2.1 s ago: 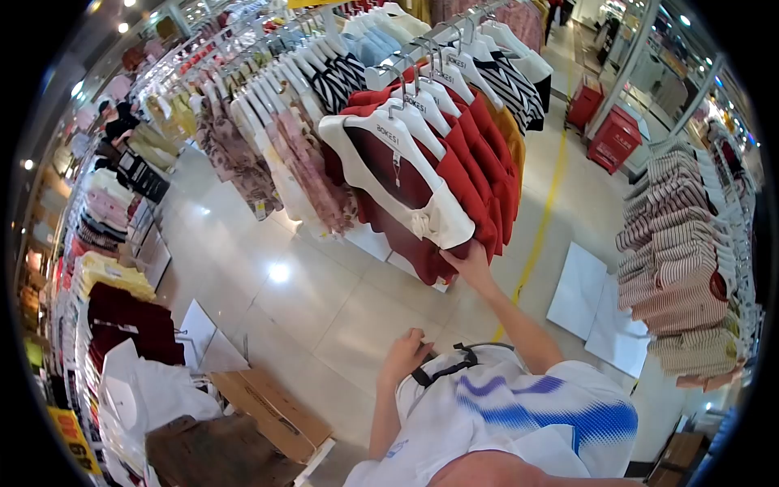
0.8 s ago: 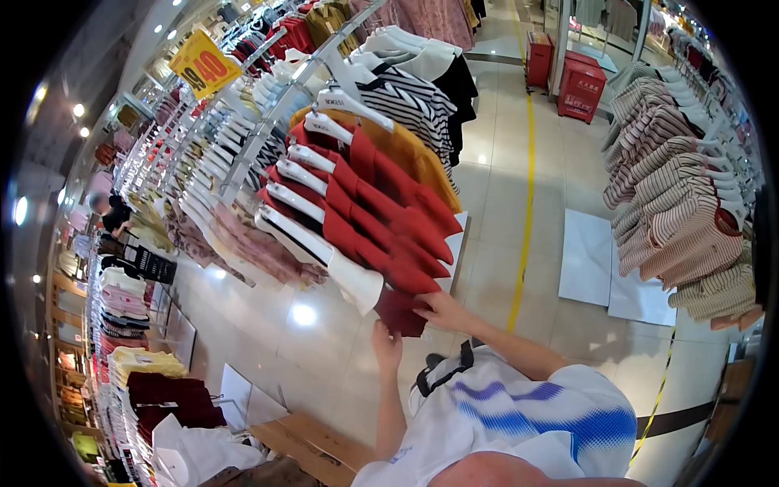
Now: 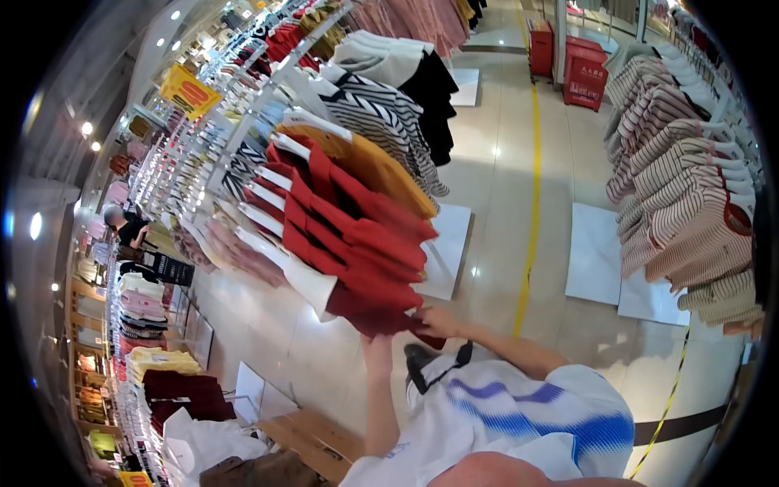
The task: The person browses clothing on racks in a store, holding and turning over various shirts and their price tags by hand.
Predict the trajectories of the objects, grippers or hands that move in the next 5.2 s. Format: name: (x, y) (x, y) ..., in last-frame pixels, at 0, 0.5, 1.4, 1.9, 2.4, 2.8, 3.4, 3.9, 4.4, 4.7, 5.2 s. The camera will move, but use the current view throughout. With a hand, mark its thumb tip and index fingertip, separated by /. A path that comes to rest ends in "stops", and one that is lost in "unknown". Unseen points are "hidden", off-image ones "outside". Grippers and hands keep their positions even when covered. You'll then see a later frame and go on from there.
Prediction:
white and yellow price tag: hidden hidden (445, 329) (444, 335) (431, 343) (433, 344) hidden hidden hidden (419, 342) (387, 358)
left hand: (389, 323)/(385, 309) (376, 311)/(368, 297) (358, 314)/(349, 299) (354, 317)/(360, 311) (407, 335)/(392, 323) (425, 337)/(416, 326) (416, 328)/(413, 326) (409, 335)/(406, 335) (404, 344)/(402, 342) (401, 347)/(400, 346) (385, 350)/(389, 344)
right hand: (419, 334)/(412, 317) (439, 319)/(437, 313) (432, 302)/(427, 298) (428, 308)/(420, 308) (422, 314)/(414, 312) (424, 318)/(416, 312) (424, 325)/(417, 312) (415, 341)/(410, 319) (416, 346)/(416, 331) (415, 348)/(414, 339) (403, 361)/(401, 343)

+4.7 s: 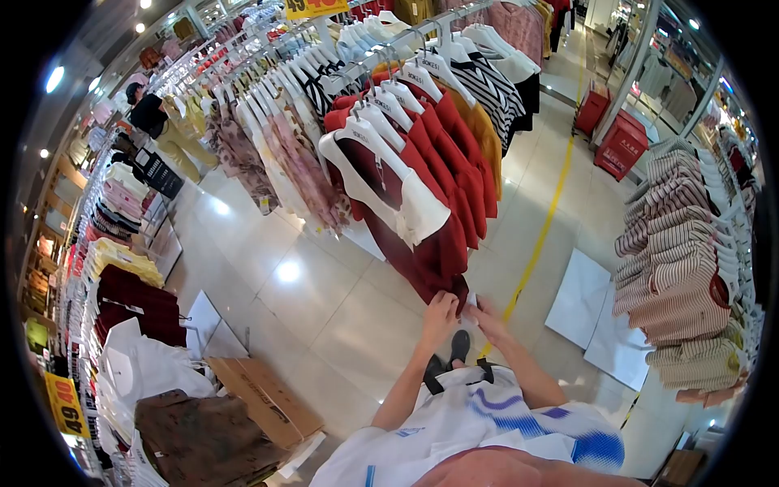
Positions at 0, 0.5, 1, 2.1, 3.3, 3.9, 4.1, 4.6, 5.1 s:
maroon top with white collar: (408, 229) (416, 235) (415, 251) (422, 272) (434, 266) (432, 259) (431, 257) (427, 256) (435, 262)
white and yellow price tag: (470, 302) (443, 308) (447, 313) (444, 314) (447, 313) (449, 309) (448, 309) (446, 308) (433, 311)
left hand: (458, 301)/(456, 299) (443, 299)/(445, 295) (448, 310)/(446, 306) (450, 315)/(445, 299) (455, 316)/(452, 304) (455, 311)/(452, 298) (454, 312)/(451, 301) (453, 311)/(450, 299) (436, 309)/(438, 299)
right hand: (467, 306)/(463, 299) (462, 313)/(464, 295) (450, 324)/(457, 316) (458, 326)/(459, 332) (459, 311)/(459, 304) (460, 298)/(457, 298) (458, 297)/(457, 298) (457, 301)/(457, 297) (449, 322)/(450, 314)

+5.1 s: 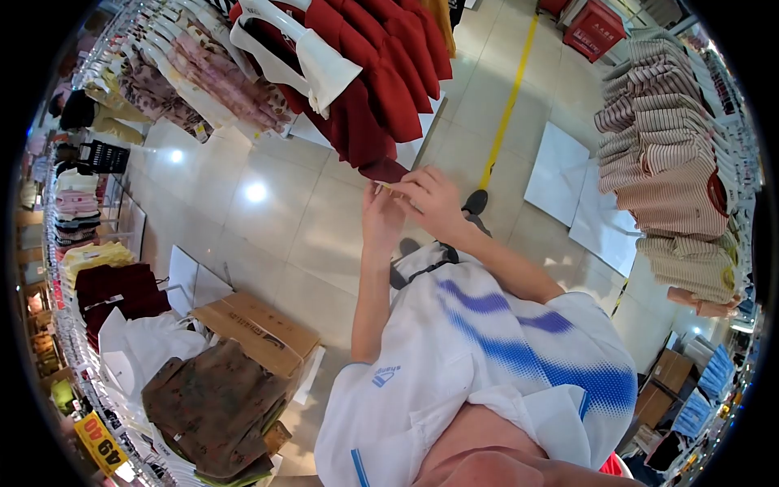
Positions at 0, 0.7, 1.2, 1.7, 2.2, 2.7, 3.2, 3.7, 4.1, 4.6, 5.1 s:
maroon top with white collar: (338, 100) (352, 98) (348, 78) (367, 77) (325, 105) (325, 104) (311, 89) stops
red top: (377, 73) (377, 73) (377, 73) (377, 73) (377, 73) (377, 73) (368, 67) (382, 86) (355, 99) (332, 126) (331, 124)
red top: (397, 55) (397, 55) (397, 55) (397, 55) (397, 55) (397, 55) (397, 55) (397, 55) (397, 55) (380, 75) (396, 75)
white and yellow price tag: (383, 186) (388, 193) (398, 189) (402, 194) (390, 196) (381, 201) hidden hidden hidden hidden hidden
left hand: (387, 184)/(387, 172) (386, 192)/(387, 174) (392, 193)/(393, 195) (393, 194)/(391, 191) (384, 198)/(382, 195) (375, 202)/(372, 200) (371, 209)/(364, 208) (403, 162)/(399, 152) (367, 162)/(364, 154) (317, 181)/(324, 185) (307, 176)/(312, 180)
right hand: (405, 197)/(404, 186) (401, 199)/(401, 191) (409, 179)/(414, 176) (411, 186)/(411, 185) (402, 193)/(404, 189) (411, 170)/(417, 164) (410, 122)/(410, 123) (417, 177)/(414, 162) (425, 162)/(424, 154) (419, 99)/(426, 94) (443, 84)/(445, 80)

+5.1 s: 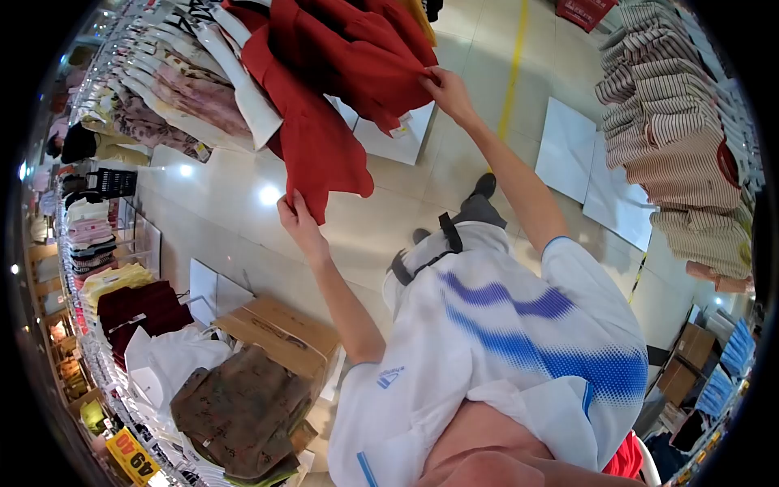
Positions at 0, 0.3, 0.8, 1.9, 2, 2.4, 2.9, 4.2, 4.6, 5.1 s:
maroon top with white collar: (262, 122) (262, 122) (262, 122) (305, 103) (308, 100) (313, 127) (281, 157) (220, 215) (218, 217) (271, 102)
red top: (314, 134) (323, 129) (334, 123) (340, 99) (340, 93) (305, 53) stops
red top: (371, 75) (378, 74) (370, 77) (364, 60) (363, 56) (316, 29) stops
white and yellow price tag: hidden hidden hidden hidden hidden (392, 210) (383, 214) (344, 235) (336, 239) (354, 212)
left hand: (295, 190)/(302, 193) (301, 185)/(307, 189) (370, 167)/(374, 171) (377, 146)/(352, 137) (374, 141)/(355, 132) (345, 175)/(349, 168) (334, 188)/(340, 179) (345, 246)/(344, 248) (328, 240)/(331, 248) (348, 219)/(352, 225)
right hand: (422, 76)/(425, 71) (422, 77)/(424, 73) (396, 161)/(397, 135) (414, 107)/(407, 96) (417, 102)/(410, 92) (417, 145)/(416, 144) (387, 199)/(386, 197) (356, 233)/(356, 224) (341, 228)/(342, 223) (362, 206)/(359, 200)

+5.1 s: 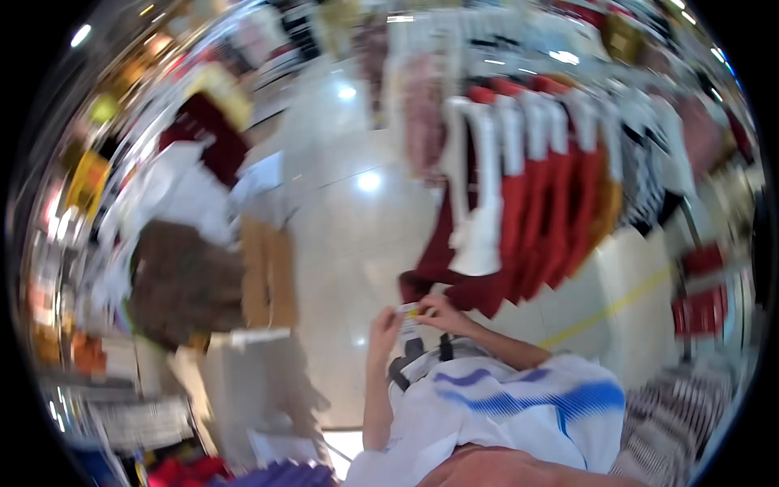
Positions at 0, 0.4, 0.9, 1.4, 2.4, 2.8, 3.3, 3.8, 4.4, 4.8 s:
maroon top with white collar: (460, 250) (461, 231) (453, 214) (442, 209) (447, 217) (430, 211) (439, 223) (463, 234) (457, 246) (451, 285)
white and yellow price tag: (410, 317) (415, 302) (385, 271) (371, 266) (378, 280) (372, 278) (376, 261) (388, 270) (398, 304) (394, 336)
left hand: (403, 316)/(400, 320) (410, 298)/(408, 301) (384, 265)/(379, 265) (373, 260)/(373, 260) (377, 274)/(379, 275) (369, 270)/(367, 269) (372, 262)/(372, 253) (391, 286)/(379, 271) (398, 320)/(385, 307) (399, 352)/(383, 339)
right hand: (418, 320)/(421, 314) (423, 301)/(427, 298) (393, 271)/(399, 272) (382, 267)/(386, 270) (387, 286)/(391, 290) (384, 284)/(388, 286) (386, 265)/(389, 267) (397, 272)/(401, 275) (402, 308)/(402, 307) (400, 337)/(401, 336)

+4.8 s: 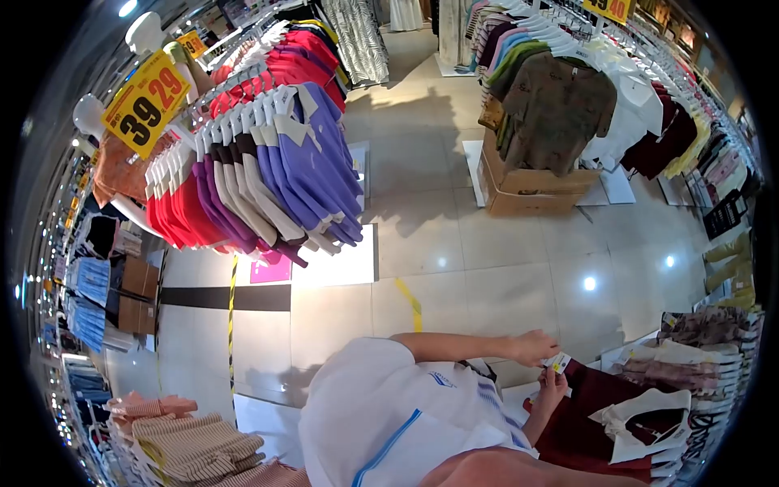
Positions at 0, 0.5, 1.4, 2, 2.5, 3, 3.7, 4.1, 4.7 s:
maroon top with white collar: (596, 416) (591, 416) (613, 420) (596, 425) (608, 426) (610, 422) (604, 416) (598, 418) (610, 415)
white and yellow price tag: (556, 363) (536, 362) (554, 381) (564, 405) (569, 395) (564, 388) (545, 388) (542, 392) (561, 387)
left hand: (541, 366)/(556, 353) (517, 370)/(531, 355) (540, 384)/(556, 373) (550, 405)/(565, 399) (561, 387)/(571, 387) (558, 375)/(565, 380) (537, 378)/(548, 381) (535, 381)/(545, 384) (558, 379)/(570, 378)
right hand: (553, 367)/(552, 367) (532, 370)/(531, 370) (548, 388)/(547, 386) (561, 415)/(556, 415) (564, 396)/(556, 396) (561, 387)/(554, 387) (539, 393)/(536, 393) (537, 393)/(534, 393) (551, 392)/(549, 390)

